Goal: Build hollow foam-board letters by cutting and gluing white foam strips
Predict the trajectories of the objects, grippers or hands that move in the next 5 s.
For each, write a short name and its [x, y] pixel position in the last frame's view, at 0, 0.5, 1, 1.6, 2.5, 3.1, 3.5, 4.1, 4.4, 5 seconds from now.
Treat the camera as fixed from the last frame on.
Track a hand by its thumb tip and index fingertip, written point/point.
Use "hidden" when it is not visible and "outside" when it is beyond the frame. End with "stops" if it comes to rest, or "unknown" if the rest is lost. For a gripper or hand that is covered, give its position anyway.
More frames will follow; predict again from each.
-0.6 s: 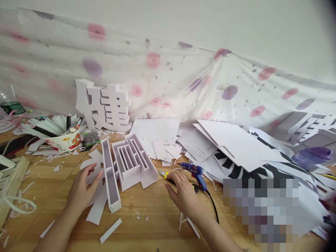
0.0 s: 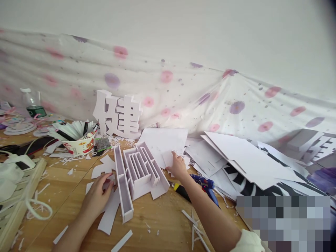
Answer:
small rectangular white foam piece: [169, 158] [159, 173] [145, 183] stops
left hand: [112, 181]/[113, 174] [111, 182]/[112, 175] [110, 181]/[111, 175] [110, 182]/[111, 175] [112, 181]/[113, 177] [114, 182]/[114, 177] [115, 180]/[114, 177] [136, 187]/[127, 189] [136, 185]/[126, 185] [137, 184]/[127, 185]
right hand: [170, 165]/[171, 154] [170, 172]/[167, 174] [156, 183]/[154, 186] [155, 183]/[150, 185] [154, 184]/[150, 186] [154, 183]/[148, 186] stops

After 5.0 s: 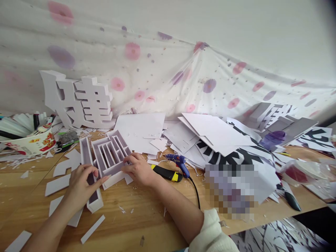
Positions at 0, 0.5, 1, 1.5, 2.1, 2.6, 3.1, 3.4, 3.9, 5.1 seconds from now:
left hand: [106, 174]/[96, 177] [111, 171]/[98, 172] [112, 172]/[103, 161] [112, 171]/[103, 161] [111, 171]/[103, 161] [112, 171]/[103, 161] [113, 172]/[104, 162] [113, 173]/[104, 162] [106, 169]/[105, 163] [103, 168]/[105, 166]
right hand: [124, 171]/[120, 172] [124, 171]/[120, 172] [123, 171]/[120, 172] [149, 179]/[145, 183] [249, 199]/[257, 196] [247, 202]/[255, 196] [174, 179]/[173, 171] [131, 174]/[125, 166] [136, 173]/[128, 165] [129, 170]/[125, 172]

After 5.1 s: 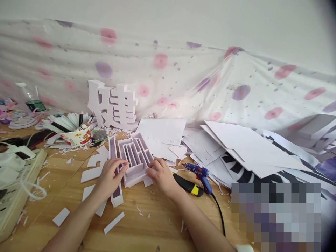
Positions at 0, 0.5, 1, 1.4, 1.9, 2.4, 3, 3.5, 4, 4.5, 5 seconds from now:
left hand: [127, 166]/[128, 164] [126, 170]/[128, 165] [126, 170]/[128, 165] [125, 170]/[127, 165] [125, 169]/[127, 166] [127, 170]/[127, 166] [131, 171]/[128, 166] stops

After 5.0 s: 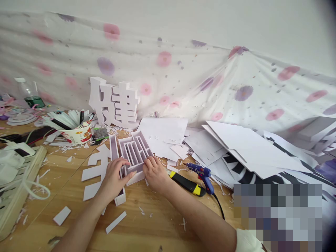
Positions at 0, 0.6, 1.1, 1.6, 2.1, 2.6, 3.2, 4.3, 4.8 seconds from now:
small rectangular white foam piece: [136, 169] [136, 169] [136, 169] [138, 168] [162, 158] [169, 180] [170, 189] [174, 191] [174, 191]
yellow and black utility knife: [187, 183] [187, 183] [187, 183] [187, 183] [187, 183] [187, 183] [185, 179] [180, 198] [181, 197]
left hand: [132, 171]/[129, 166] [132, 171]/[129, 166] [132, 171]/[130, 166] [128, 167]/[128, 165] [142, 172]/[140, 162] [170, 192]/[166, 173] [164, 196]/[163, 181] [168, 208]/[172, 201] [169, 207]/[172, 202]
right hand: [146, 171]/[146, 170] [145, 170]/[145, 170] [146, 172]/[145, 169] [147, 167]/[146, 168] [167, 160]/[166, 161] [176, 182]/[176, 189] [192, 189]/[184, 177] [194, 214]/[178, 190] [194, 214]/[179, 190]

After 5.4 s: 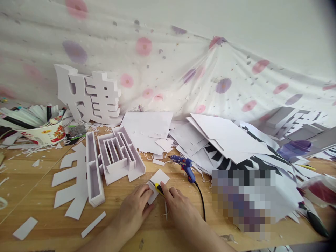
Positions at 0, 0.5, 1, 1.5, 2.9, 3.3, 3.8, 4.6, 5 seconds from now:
yellow and black utility knife: [161, 190] [160, 189] [160, 189] [165, 194] [172, 203] [166, 188] [164, 186] [169, 190] [173, 196]
left hand: [151, 200]/[155, 195] [149, 201]/[155, 196] [148, 201]/[155, 199] [148, 201]/[154, 199] [149, 201]/[155, 199] [155, 195]/[159, 193] stops
right hand: [176, 204]/[161, 184] [175, 203]/[160, 183] [175, 204]/[160, 183] [182, 211]/[165, 190] [191, 217]/[173, 198] [177, 203]/[165, 181] [172, 201]/[163, 180] [178, 206]/[167, 185] [184, 214]/[171, 191]

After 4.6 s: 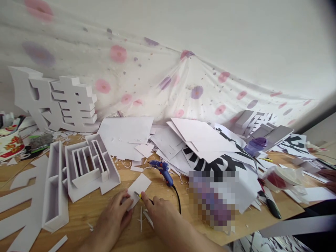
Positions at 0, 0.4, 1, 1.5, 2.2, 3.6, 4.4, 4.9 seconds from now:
small rectangular white foam piece: [137, 190] [138, 190] [136, 187] [136, 189] [144, 187] [83, 181] stops
yellow and black utility knife: [144, 199] [149, 205] [160, 188] [162, 196] stops
left hand: [130, 207]/[134, 205] [130, 206]/[134, 205] [124, 203]/[126, 200] [126, 203]/[123, 184] [124, 208]/[131, 188] [70, 177]/[74, 171] [74, 180]/[77, 172] [76, 182]/[74, 186]
right hand: [154, 215]/[143, 193] [160, 222]/[148, 199] [169, 202]/[157, 182] [140, 188]/[142, 184] [149, 190]/[147, 180] [93, 181]/[89, 182] [91, 182]/[88, 185] [90, 181]/[85, 178]

